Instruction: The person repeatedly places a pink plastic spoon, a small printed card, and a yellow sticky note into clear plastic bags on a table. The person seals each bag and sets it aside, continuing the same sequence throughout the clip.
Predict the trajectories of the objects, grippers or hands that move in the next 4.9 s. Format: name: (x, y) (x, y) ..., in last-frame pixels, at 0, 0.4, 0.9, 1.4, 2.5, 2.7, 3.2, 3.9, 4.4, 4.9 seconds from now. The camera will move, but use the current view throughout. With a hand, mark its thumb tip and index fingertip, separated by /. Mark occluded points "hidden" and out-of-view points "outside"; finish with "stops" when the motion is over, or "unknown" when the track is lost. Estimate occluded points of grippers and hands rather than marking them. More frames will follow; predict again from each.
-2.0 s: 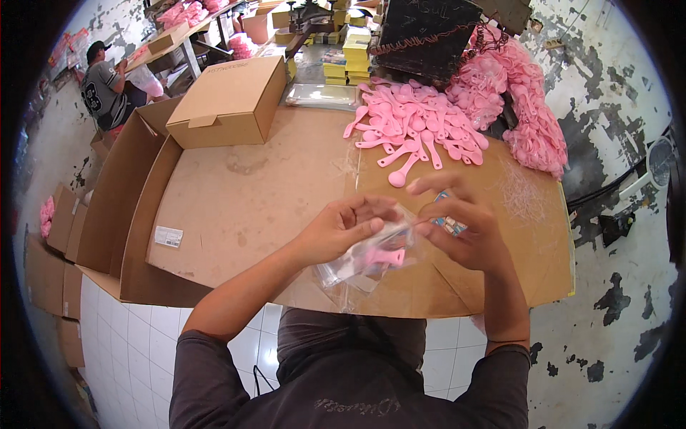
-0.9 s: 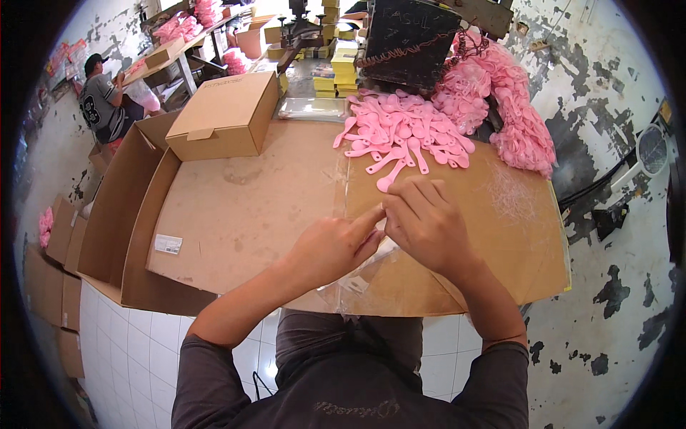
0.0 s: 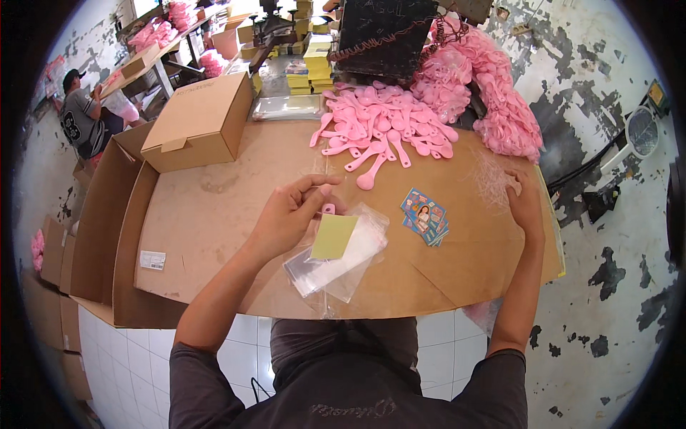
clear bag packed with pink spoon and yellow-backed card: (334, 233) (335, 235) (345, 232) (348, 232) (357, 232) (357, 233) (355, 231) (260, 217) hidden hidden
left hand: (325, 190)/(339, 186) (329, 200)/(331, 173) (332, 201)/(323, 162) (328, 199)/(321, 166) (334, 209)/(343, 202) (328, 205)/(341, 205) (334, 210)/(341, 199) (227, 220)/(232, 208) (332, 226)/(325, 207) (343, 225)/(340, 215)
right hand: (509, 189)/(508, 172) (426, 201)/(426, 181) (354, 218)/(348, 193) (359, 221)/(353, 204) (375, 205)/(365, 201) (374, 204)/(366, 203) (369, 205)/(363, 189) (380, 204)/(372, 185) (433, 215)/(438, 200) (439, 202)/(437, 197)

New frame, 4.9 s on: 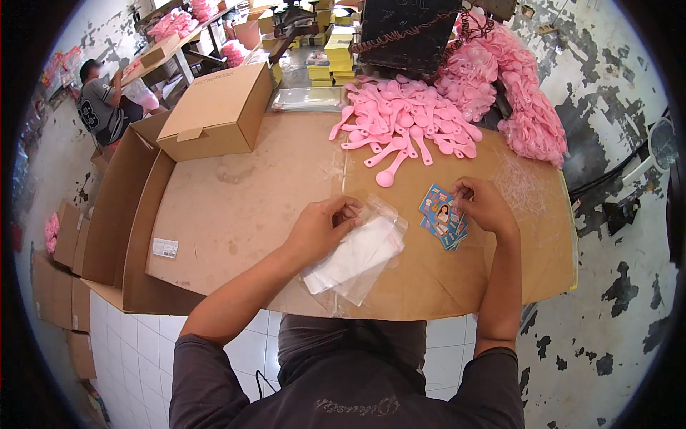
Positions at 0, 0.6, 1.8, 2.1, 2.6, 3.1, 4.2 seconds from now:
clear plastic bag: (355, 253) (356, 254) (357, 249) (356, 251) (355, 244) (356, 240) (353, 238)
blue printed card with yellow back: (443, 212) (442, 206) (410, 193) (398, 210) (373, 214) (361, 234) (358, 231)
left hand: (358, 223)/(355, 212) (355, 227)/(359, 217) (370, 229)/(368, 197) (368, 227)/(366, 195) (366, 221)/(363, 193) (366, 226)/(366, 201) (366, 218)/(370, 198)
right hand: (458, 204)/(456, 198) (460, 195)/(460, 188) (425, 183)/(419, 174) (411, 198)/(405, 187) (392, 210)/(388, 196) (414, 187)/(410, 176) (424, 170)/(423, 155)

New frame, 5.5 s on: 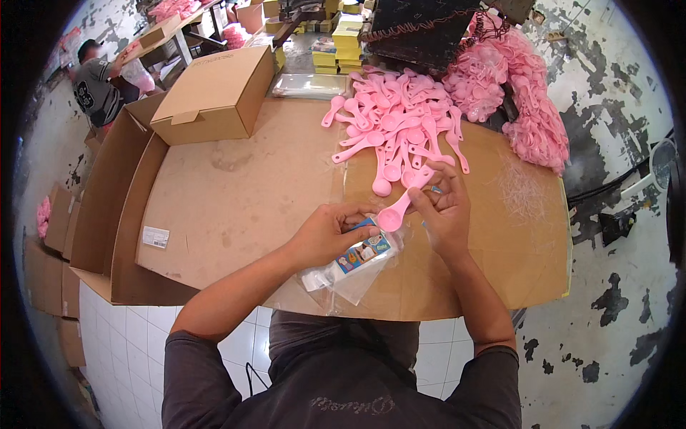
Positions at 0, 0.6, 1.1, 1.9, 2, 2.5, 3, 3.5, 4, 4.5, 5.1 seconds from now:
clear plastic bag: (361, 253) (358, 250) (360, 248) (356, 249) (355, 249) (358, 253) (360, 254) (365, 255) (374, 238) (376, 255) (355, 229)
blue printed card with yellow back: (361, 250) (357, 247) (359, 246) (356, 247) (355, 247) (356, 254) (358, 257) (356, 268) (365, 265) (375, 261) (355, 231)
pink plastic spoon: (403, 204) (418, 195) (410, 204) (419, 190) (416, 192) (406, 207) (397, 209) (360, 258) (391, 212) hidden hidden
left hand: (374, 231)/(382, 213) (374, 227)/(381, 210) (374, 228)/(381, 211) (374, 225)/(377, 212) (374, 227)/(376, 212) (375, 230)/(382, 217) (375, 230)/(383, 219) (374, 231)/(389, 219) (384, 229)/(392, 184) (382, 221)/(389, 190) (364, 205)/(371, 181)
right hand: (410, 193)/(423, 162) (432, 183)/(446, 161) (421, 189)/(432, 165) (443, 175)/(450, 159) (440, 176)/(447, 159) (421, 188)/(428, 167) (412, 194)/(419, 174) (404, 216)/(398, 203) (414, 200)/(420, 192) (402, 209)/(404, 193) (452, 220)/(461, 218)

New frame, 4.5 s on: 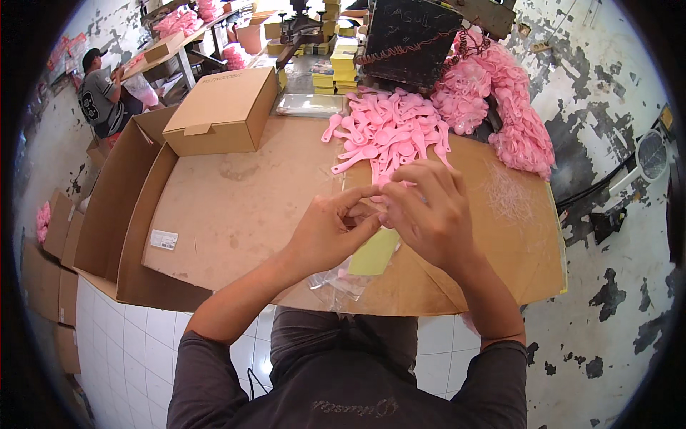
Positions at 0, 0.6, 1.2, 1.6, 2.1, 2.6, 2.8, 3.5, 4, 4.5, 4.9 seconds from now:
clear plastic bag: (373, 247) (354, 228) (357, 221) (367, 227) (372, 230) (371, 233) (373, 233) (298, 192) hidden hidden hidden
blue printed card with yellow back: (373, 252) (354, 230) (356, 228) (367, 230) (372, 231) (370, 234) (373, 233) (298, 192) hidden hidden hidden
pink plastic spoon: hidden hidden (353, 237) hidden hidden hidden (370, 242) (302, 205) hidden hidden hidden
blue printed card with yellow back: hidden hidden hidden hidden hidden hidden hidden (434, 216) (434, 213) (409, 205) (396, 221)
left hand: (378, 218)/(383, 192) (362, 206)/(368, 186) (351, 188)/(355, 168) (358, 196)/(364, 181) (355, 207)/(363, 200) (355, 205)/(363, 202) (356, 210)/(364, 205) (260, 181)/(269, 171) (349, 223)/(345, 207) (365, 221)/(364, 215) (370, 229)/(372, 209)
right hand: (394, 205)/(395, 190) (440, 215)/(447, 213) (497, 182)/(496, 172) (383, 211)/(378, 198) (391, 206)/(387, 201) (389, 212)/(384, 208) (389, 210)/(385, 201) (426, 205)/(425, 189) (445, 214)/(450, 201) (422, 202)/(418, 188) (407, 212)/(398, 197)

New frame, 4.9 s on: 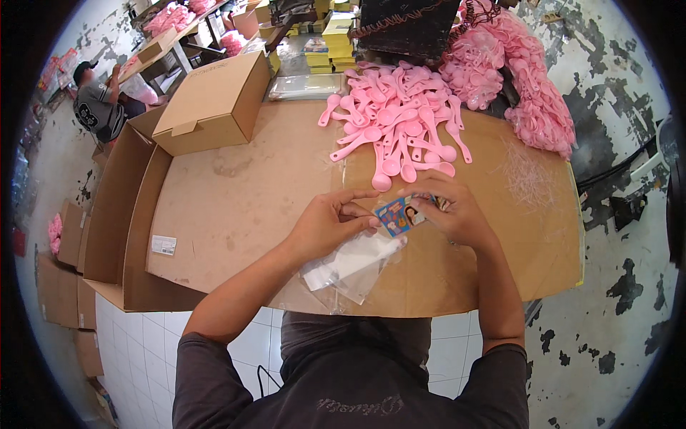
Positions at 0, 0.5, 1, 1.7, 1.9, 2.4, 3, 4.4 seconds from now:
clear plastic bag: (354, 249) (362, 243) (365, 237) (365, 248) (366, 245) (360, 243) (358, 250) (357, 220)
blue printed card with yellow back: (403, 213) (364, 240) (366, 234) (365, 250) (364, 251) (364, 252) (364, 254) (358, 227)
pink plastic spoon: hidden (432, 169) (434, 162) (387, 207) (365, 247) (376, 225) hidden hidden
left hand: (374, 224)/(376, 199) (370, 214)/(372, 193) (371, 211)/(373, 200) (377, 218)/(382, 201) (377, 217)/(383, 205) (372, 225)/(379, 182) (373, 220)/(377, 189) (352, 188)/(355, 159)
right hand: (415, 203)/(404, 186) (395, 212)/(389, 201) (439, 168)/(432, 151) (401, 196)/(401, 170) (406, 201)/(398, 182) (407, 202)/(407, 196) (387, 200)/(382, 182) (540, 176)/(539, 164)

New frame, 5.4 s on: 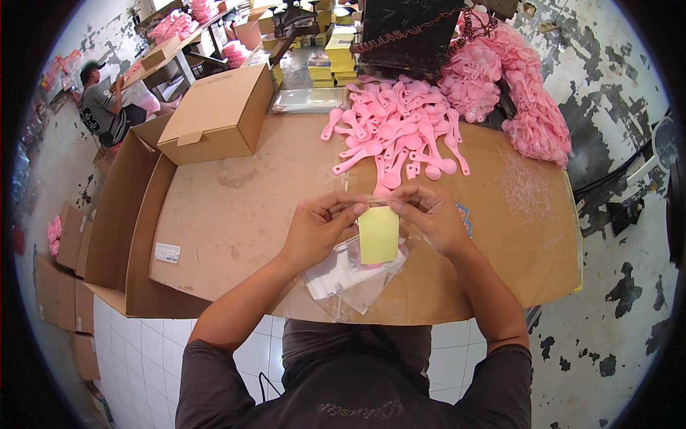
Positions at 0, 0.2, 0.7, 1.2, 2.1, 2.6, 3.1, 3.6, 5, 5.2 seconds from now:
clear plastic bag: (378, 233) (380, 236) (378, 232) (325, 212) hidden hidden hidden hidden hidden hidden
blue printed card with yellow back: (378, 235) (380, 237) (378, 232) (326, 211) hidden hidden hidden hidden hidden hidden
pink plastic spoon: hidden hidden (375, 241) (329, 223) hidden hidden hidden hidden hidden hidden
clear plastic bag: hidden hidden hidden (354, 261) (362, 258) (363, 238) (353, 215) (355, 249) (371, 250) (367, 254)
blue printed card with yellow back: hidden hidden hidden hidden (446, 214) (451, 202) (402, 240) (411, 225) (373, 251) (366, 257)
pink plastic spoon: (396, 168) (396, 168) (396, 168) (396, 168) (396, 168) (396, 168) (396, 168) (396, 168) (417, 185) (396, 201)
left hand: (361, 209)/(368, 200) (359, 210)/(368, 203) (358, 210)/(367, 200) (285, 203)/(291, 196) (378, 242)/(370, 224) (368, 225)/(366, 212) (353, 212)/(356, 192) (373, 238)/(377, 204) (378, 229)/(380, 197) (376, 224)/(379, 198)
right hand: (395, 205)/(389, 198) (400, 206)/(391, 202) (393, 214)/(386, 196) (399, 215)/(390, 195) (460, 222)/(464, 206) (464, 204)/(465, 194) (419, 231)/(413, 221) (422, 216)/(418, 190) (427, 171)/(427, 142) (410, 188)/(409, 161)

